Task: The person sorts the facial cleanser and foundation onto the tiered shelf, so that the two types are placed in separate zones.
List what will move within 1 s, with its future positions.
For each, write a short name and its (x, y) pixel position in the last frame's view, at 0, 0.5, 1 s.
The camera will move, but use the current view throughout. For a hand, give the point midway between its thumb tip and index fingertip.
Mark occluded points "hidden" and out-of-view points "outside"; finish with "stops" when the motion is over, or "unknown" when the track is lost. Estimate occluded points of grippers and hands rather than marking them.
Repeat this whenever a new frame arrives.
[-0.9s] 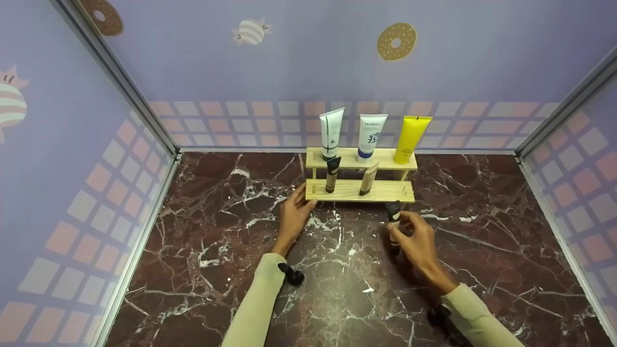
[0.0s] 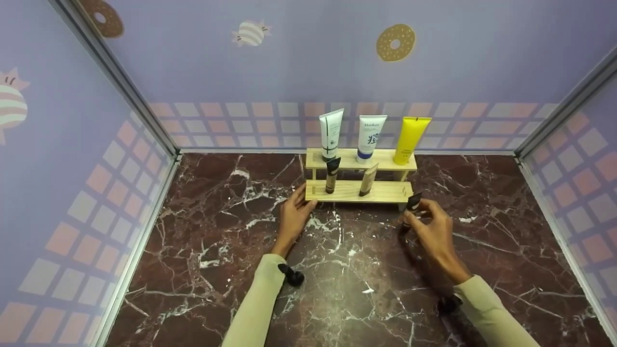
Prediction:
small brown foundation tube with black top: (410, 211) (414, 196) (413, 182)
right hand: (406, 204) (411, 191) (410, 177)

